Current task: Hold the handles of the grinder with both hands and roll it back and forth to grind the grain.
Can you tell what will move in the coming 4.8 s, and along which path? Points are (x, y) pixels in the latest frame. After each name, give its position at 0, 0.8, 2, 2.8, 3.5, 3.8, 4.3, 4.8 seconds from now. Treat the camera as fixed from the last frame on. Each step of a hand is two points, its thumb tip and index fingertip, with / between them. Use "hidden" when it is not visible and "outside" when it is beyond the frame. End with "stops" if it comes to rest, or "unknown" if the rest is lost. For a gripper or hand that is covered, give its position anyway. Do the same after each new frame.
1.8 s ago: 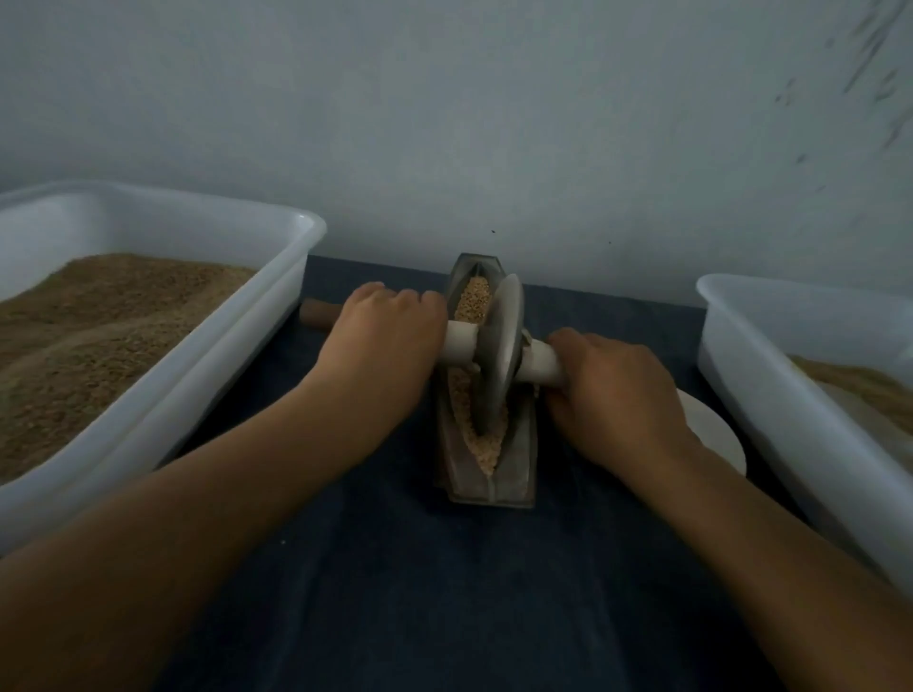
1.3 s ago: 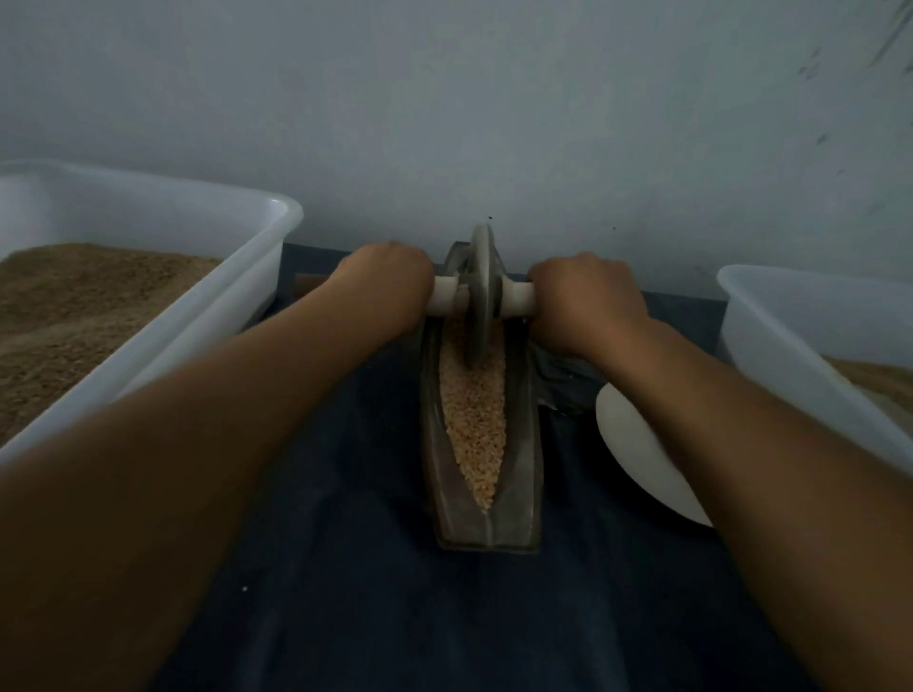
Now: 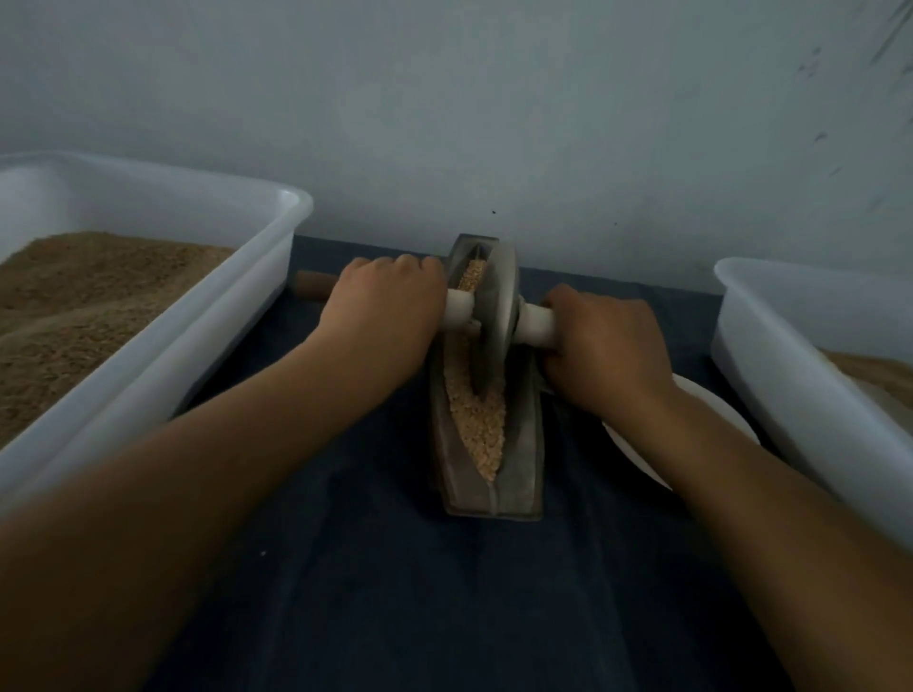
metal grinding wheel with wooden handles: (498, 317) (491, 311) (493, 284) (499, 351) (496, 287) (493, 296) (512, 351) (491, 316)
left hand: (421, 324)/(424, 285) (404, 324)/(406, 297) (393, 286)/(395, 251) (394, 357)/(387, 316) (409, 289)/(405, 257) (405, 301)/(403, 269) (418, 364)/(417, 314) (412, 341)/(415, 289)
right hand: (538, 340)/(552, 319) (539, 333)/(543, 318) (527, 309)/(529, 288) (558, 387)/(578, 373) (529, 315)/(533, 290) (533, 318)/(540, 294) (563, 401)/(573, 375) (540, 334)/(548, 310)

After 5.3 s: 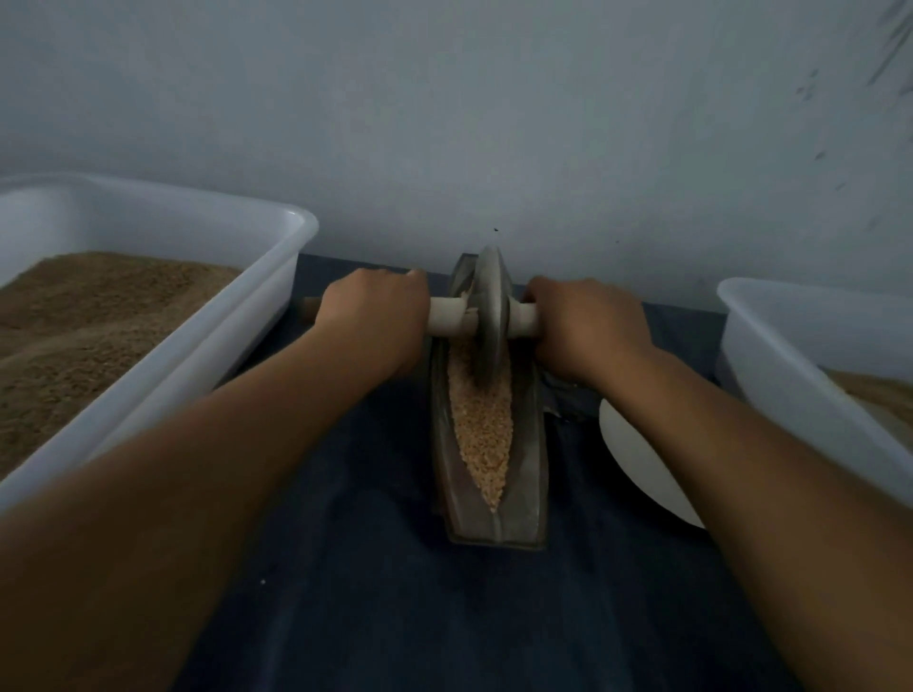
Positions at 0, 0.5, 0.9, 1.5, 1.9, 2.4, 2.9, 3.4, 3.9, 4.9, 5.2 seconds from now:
metal grinding wheel with wooden handles: (489, 317) (510, 375) (502, 364) (496, 309) (497, 353) (493, 377) (492, 313) (493, 345) (502, 373) (496, 347) (492, 374)
left hand: (410, 338)/(406, 295) (424, 387)/(418, 343) (404, 376)/(405, 340) (411, 318)/(408, 278) (412, 369)/(405, 325) (402, 401)/(402, 366) (417, 326)/(413, 286) (414, 363)/(404, 324) (429, 378)/(420, 339) (420, 365)/(420, 325) (414, 413)/(407, 359)
right hand: (530, 331)/(530, 303) (565, 409)/(574, 390) (547, 387)/(560, 368) (537, 334)/(543, 317) (541, 375)/(548, 355) (556, 402)/(559, 376) (534, 328)/(539, 308) (542, 372)/(550, 352) (552, 407)/(560, 381) (537, 371)/(545, 350) (559, 401)/(564, 375)

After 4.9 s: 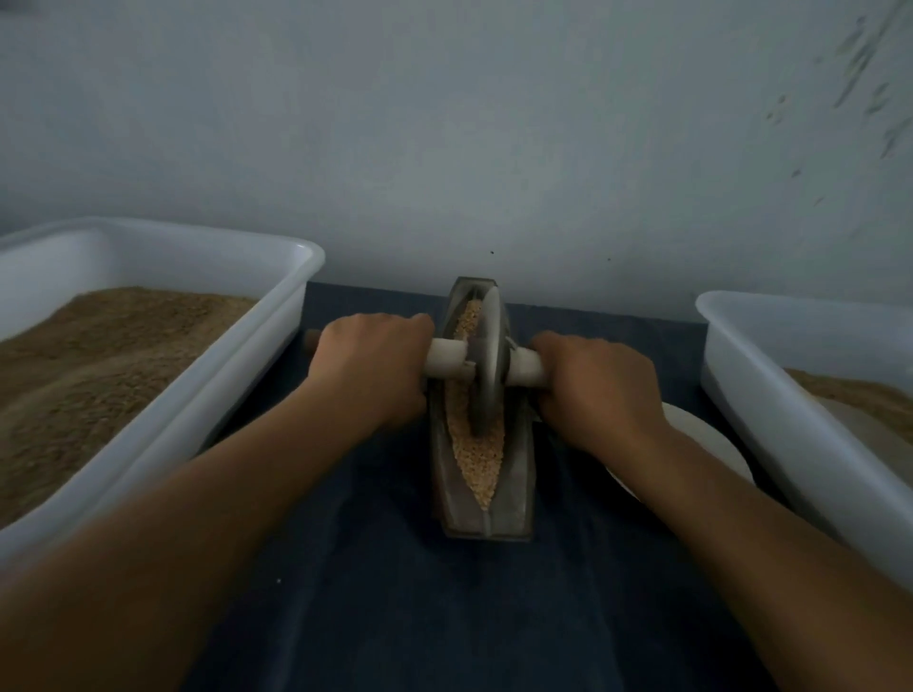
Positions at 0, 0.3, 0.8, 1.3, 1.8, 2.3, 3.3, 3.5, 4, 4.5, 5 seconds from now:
metal grinding wheel with wooden handles: (489, 362) (485, 387) (490, 355) (487, 330) (492, 380) (494, 367) (484, 358) (491, 376) (499, 394) (490, 348) (492, 324)
left hand: (420, 381)/(419, 344) (415, 425)/(407, 375) (415, 370)/(413, 333) (419, 344)/(418, 310) (418, 393)/(413, 356) (413, 370)/(415, 335) (414, 391)/(413, 353) (417, 400)/(413, 357) (424, 401)/(411, 373) (407, 353)/(409, 322) (416, 342)/(413, 312)
right hand: (529, 384)/(535, 364) (548, 410)/(551, 386) (530, 377)/(536, 352) (523, 346)/(519, 319) (545, 407)/(553, 390) (540, 389)/(551, 371) (537, 379)/(542, 354) (539, 407)/(547, 374) (553, 423)/(558, 391) (528, 370)/(535, 349) (519, 359)/(522, 338)

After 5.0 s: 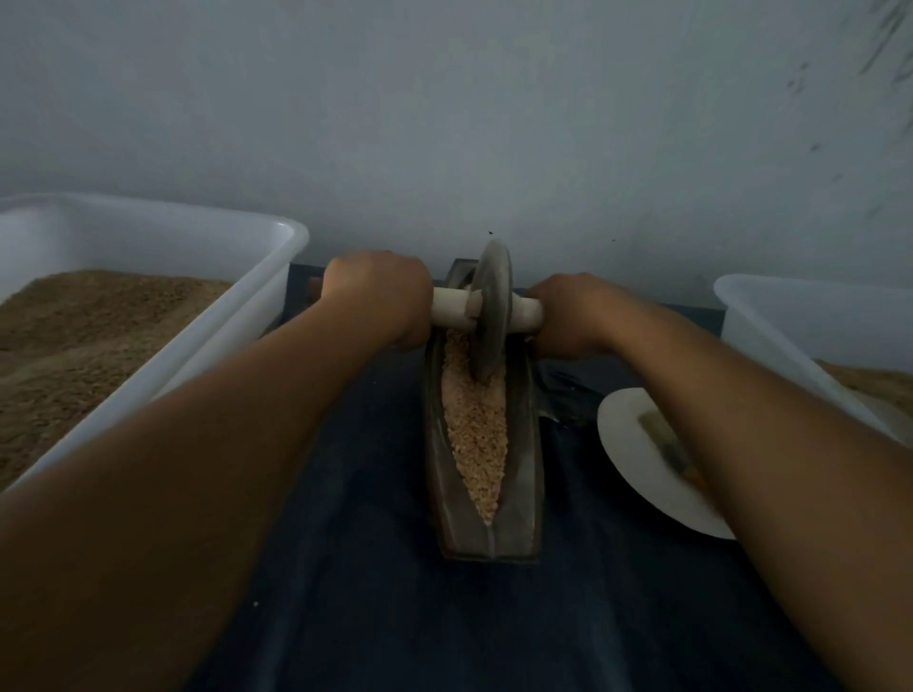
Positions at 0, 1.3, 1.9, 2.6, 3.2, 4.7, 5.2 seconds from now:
metal grinding wheel with wooden handles: (492, 310) (491, 329) (489, 326) (506, 375) (494, 315) (493, 329) (493, 326)
left hand: (410, 330)/(406, 297) (396, 337)/(401, 312) (397, 344)/(400, 315) (390, 382)/(400, 344) (403, 325)/(398, 299) (396, 327)/(402, 292) (405, 334)/(406, 292)
right hand: (522, 348)/(524, 325) (530, 349)/(535, 328) (536, 353)/(538, 337) (544, 400)/(551, 386) (528, 344)/(536, 327) (534, 351)/(535, 333) (537, 350)/(549, 342)

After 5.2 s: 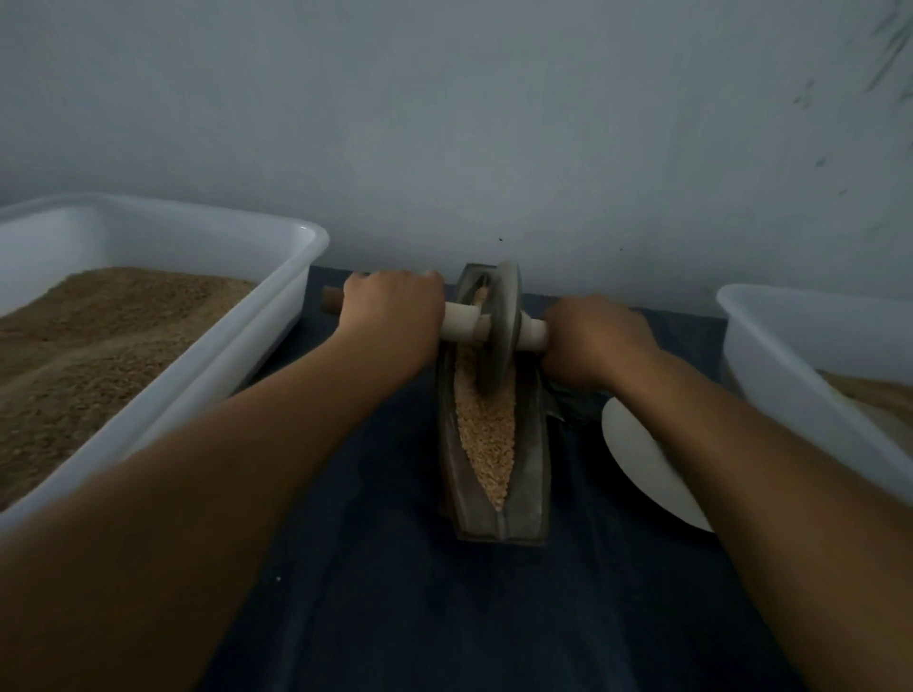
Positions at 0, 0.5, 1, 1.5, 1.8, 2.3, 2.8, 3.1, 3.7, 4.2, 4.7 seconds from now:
metal grinding wheel with wooden handles: (502, 328) (513, 379) (495, 343) (496, 316) (498, 345) (501, 384) (501, 325) (500, 313) (501, 376) (498, 354) (491, 325)
left hand: (419, 333)/(420, 294) (422, 406)/(421, 342) (412, 356)/(413, 318) (419, 328)/(419, 298) (420, 362)/(417, 329) (419, 412)/(409, 367) (414, 337)/(417, 306) (413, 337)/(417, 302) (423, 398)/(417, 356) (418, 364)/(415, 335) (422, 332)/(420, 309)
right hand: (544, 352)/(556, 345) (551, 403)/(568, 394) (549, 367)/(546, 350) (535, 342)/(543, 320) (546, 373)/(548, 353) (560, 400)/(572, 391) (547, 346)/(546, 328) (541, 344)/(542, 319) (559, 391)/(564, 374) (551, 367)/(557, 353) (539, 332)/(536, 316)

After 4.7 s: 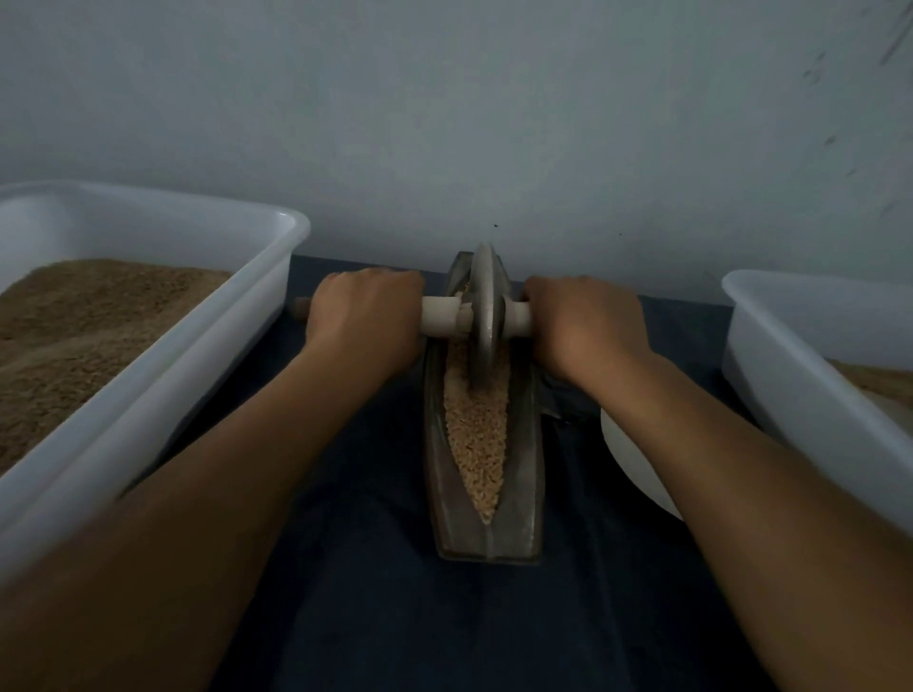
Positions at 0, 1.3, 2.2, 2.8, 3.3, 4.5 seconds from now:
metal grinding wheel with wooden handles: (484, 317) (491, 334) (497, 363) (508, 374) (486, 304) (491, 337)
left hand: (410, 325)/(407, 301) (412, 341)/(413, 316) (420, 390)/(410, 341) (421, 392)/(414, 340) (402, 309)/(412, 278) (420, 354)/(419, 315)
right hand: (534, 323)/(531, 307) (539, 352)/(544, 326) (542, 399)/(557, 379) (559, 425)/(579, 413) (544, 331)/(541, 279) (540, 372)/(535, 327)

